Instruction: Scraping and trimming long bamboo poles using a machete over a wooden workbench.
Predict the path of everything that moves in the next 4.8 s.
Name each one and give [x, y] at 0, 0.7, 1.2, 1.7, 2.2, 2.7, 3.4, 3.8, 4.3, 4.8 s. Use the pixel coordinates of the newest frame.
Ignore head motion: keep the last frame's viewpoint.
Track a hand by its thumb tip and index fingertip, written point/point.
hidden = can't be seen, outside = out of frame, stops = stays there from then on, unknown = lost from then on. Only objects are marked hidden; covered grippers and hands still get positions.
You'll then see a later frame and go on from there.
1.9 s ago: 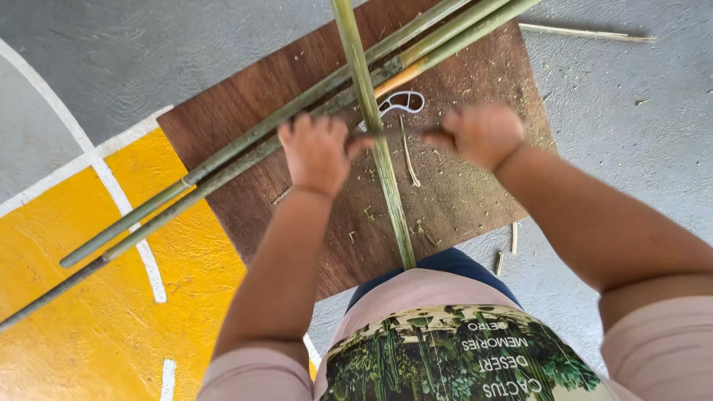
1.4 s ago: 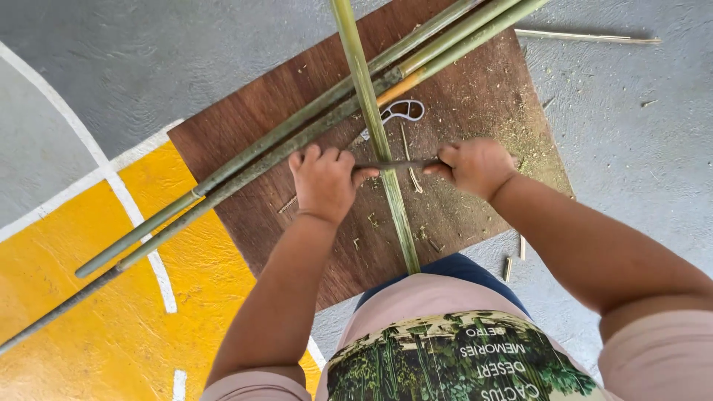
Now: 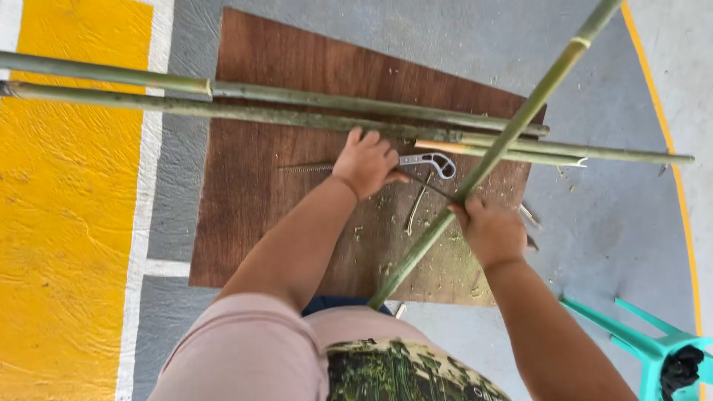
scraped green bamboo pole: [498, 150] [432, 162] [426, 168] [424, 167] [422, 164] [364, 198] stops
dark machete: [429, 186] [465, 100] [431, 130] [450, 102] [461, 91] [462, 99] [462, 119] [459, 148] [454, 165] [448, 130]
left hand: [409, 176]/[392, 150] [432, 226]/[423, 228] [423, 219]/[421, 224] [421, 216]/[420, 217] [426, 216]/[417, 216] [453, 74]/[438, 62] [448, 102]/[427, 78] [438, 132]/[418, 108] [431, 149]/[418, 131] [434, 114]/[413, 95]
right hand: [458, 202]/[480, 210] [490, 156]/[492, 166] [463, 158]/[478, 170] [462, 141]/[476, 150] [471, 122]/[483, 140] [477, 117]/[493, 132] [480, 139]/[500, 148] [470, 166]/[492, 177] [480, 178]/[497, 188] [472, 146]/[497, 157]

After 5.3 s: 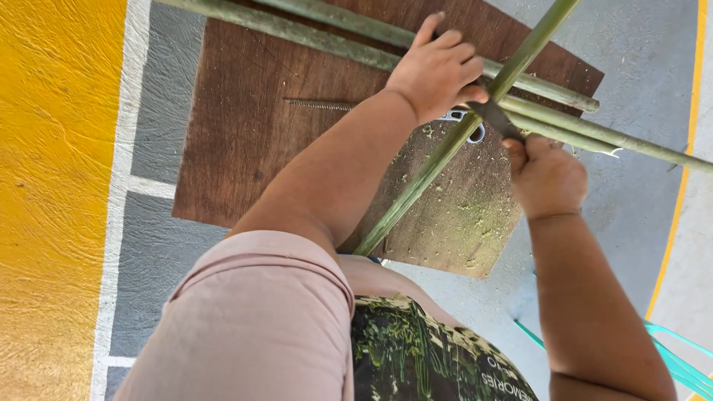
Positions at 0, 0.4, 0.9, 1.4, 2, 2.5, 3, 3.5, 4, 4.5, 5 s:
scraped green bamboo pole: [472, 120] [472, 120] [472, 120] [472, 120] [472, 120] [472, 120] [472, 120] [472, 120] [586, 100] [710, 36] outside
dark machete: [496, 118] [462, 161] [486, 150] [513, 109] [485, 141] [465, 154] [453, 187] [447, 202] [468, 238] [474, 233] [534, 301]
left hand: [490, 99]/[469, 75] [450, 146]/[433, 123] [464, 137]/[452, 116] [499, 87]/[491, 66] [471, 127]/[455, 112] [453, 134]/[438, 119] [440, 175]/[432, 159] [447, 190]/[436, 161] [447, 192]/[430, 195] [455, 208]/[443, 203] outside
right hand: [516, 144]/[536, 160] [474, 182]/[492, 195] [501, 174]/[518, 188] [525, 139]/[538, 166] [500, 164]/[518, 186] [480, 176]/[499, 195] [464, 208]/[480, 223] [449, 222]/[460, 235] [464, 284]/[456, 289] [461, 270]/[450, 275] [499, 314]/[480, 313]

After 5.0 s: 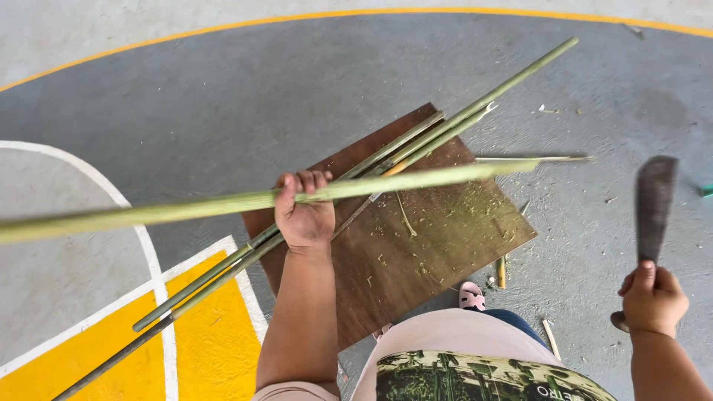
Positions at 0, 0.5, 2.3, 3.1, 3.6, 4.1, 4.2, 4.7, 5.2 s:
scraped green bamboo pole: [267, 200] [373, 154] [437, 74] [480, 189] [489, 194] [492, 199] [491, 197] [480, 191] [448, 214]
dark machete: [652, 223] [618, 197] [541, 25] [400, 212] [384, 252] [359, 259] [434, 201] [397, 227] [360, 267]
left hand: [291, 184]/[302, 195] [345, 152]/[367, 138] [460, 112]/[445, 88] [401, 285]/[399, 289] [434, 311]/[412, 326] [423, 308]/[403, 319] [420, 312]/[400, 323] [408, 289]/[383, 316] [344, 304]/[333, 327]
right hand: [637, 268]/[623, 282] [580, 235]/[604, 226] outside [457, 246]/[449, 233] [454, 279]/[450, 267] [450, 271]/[447, 264] [458, 263]/[455, 257] [448, 261]/[445, 258] [428, 286]/[435, 289]

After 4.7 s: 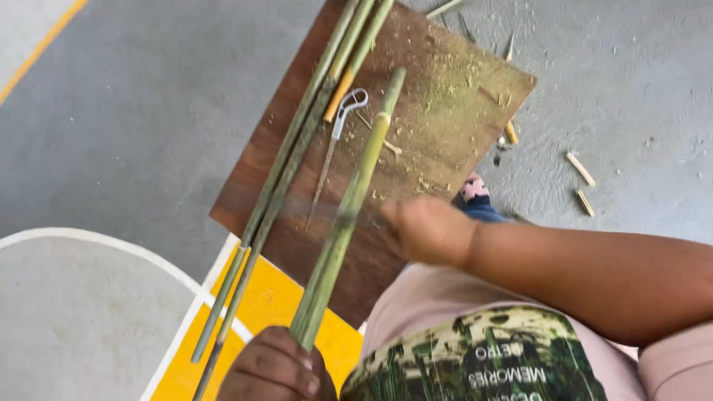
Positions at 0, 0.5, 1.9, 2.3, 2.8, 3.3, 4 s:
scraped green bamboo pole: [343, 228] [343, 234] [346, 241] [355, 233] [306, 218] [225, 206] [250, 177]
dark machete: [329, 214] [294, 286] [354, 197] [386, 163] [320, 224] [493, 59] [542, 38]
left hand: [288, 386]/[285, 400] [246, 392]/outside [290, 399]/outside outside [265, 378]/[270, 384] [99, 271]/[140, 267] [129, 236]/[155, 236]
right hand: [396, 233]/[392, 228] [376, 275]/[384, 276] [399, 215]/[394, 210] [419, 201]/[413, 198] [393, 236]/[389, 230] [488, 138]/[503, 137] [496, 121]/[513, 125]

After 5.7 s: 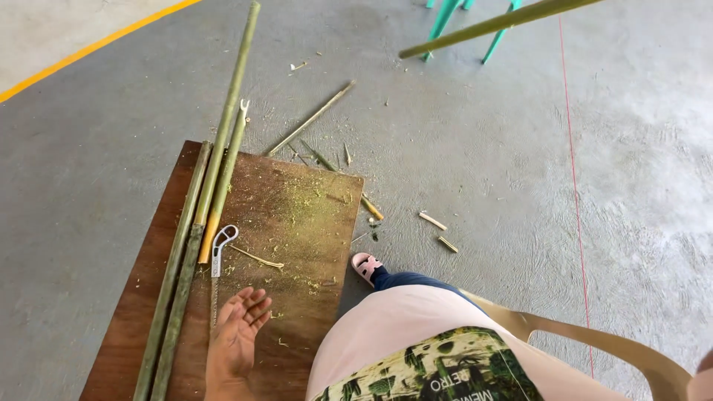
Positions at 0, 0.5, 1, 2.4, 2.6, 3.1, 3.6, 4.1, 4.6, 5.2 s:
scraped green bamboo pole: hidden hidden [385, 158] [255, 189] [268, 179] [278, 182] [287, 179] stops
dark machete: hidden hidden [424, 101] [198, 99] [235, 120] [233, 133] [246, 194] [233, 162] [246, 179] [242, 174]
left hand: [238, 303]/[250, 288] [258, 291]/[266, 279] [319, 289]/[326, 282] [301, 227]/[301, 227] [321, 230]/[326, 229] [326, 234]/[329, 234] [255, 224]/[215, 222] [179, 148]/[176, 171] [197, 168]/[189, 192] [191, 167]/[188, 190]

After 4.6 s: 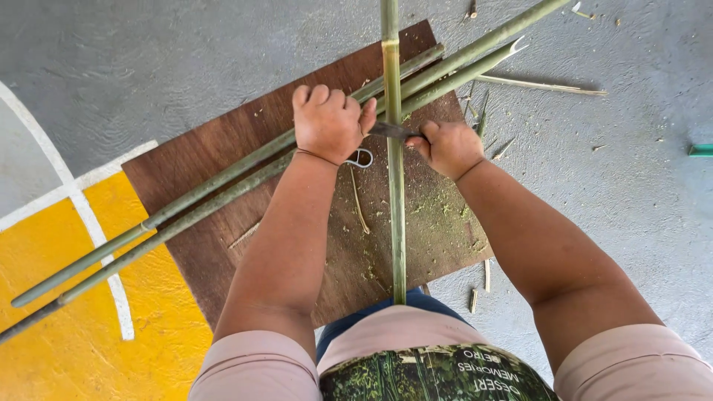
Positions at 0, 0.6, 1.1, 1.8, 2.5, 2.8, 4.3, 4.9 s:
dark machete: [390, 130] [393, 124] [401, 134] [405, 99] [407, 149] [411, 105] [411, 147] [408, 169]
left hand: [372, 95]/[344, 109] [370, 91]/[346, 107] [381, 98]/[354, 112] [386, 66]/[355, 83] [390, 114]/[360, 126] [389, 77]/[358, 89] [392, 109]/[363, 125] [388, 139]/[361, 152]
right hand: [406, 136]/[433, 138] [409, 134]/[440, 136] [419, 143]/[448, 145] [419, 117]/[449, 122] [422, 162]/[451, 166] [424, 123]/[453, 127] [423, 158]/[451, 165] [423, 180]/[452, 182]

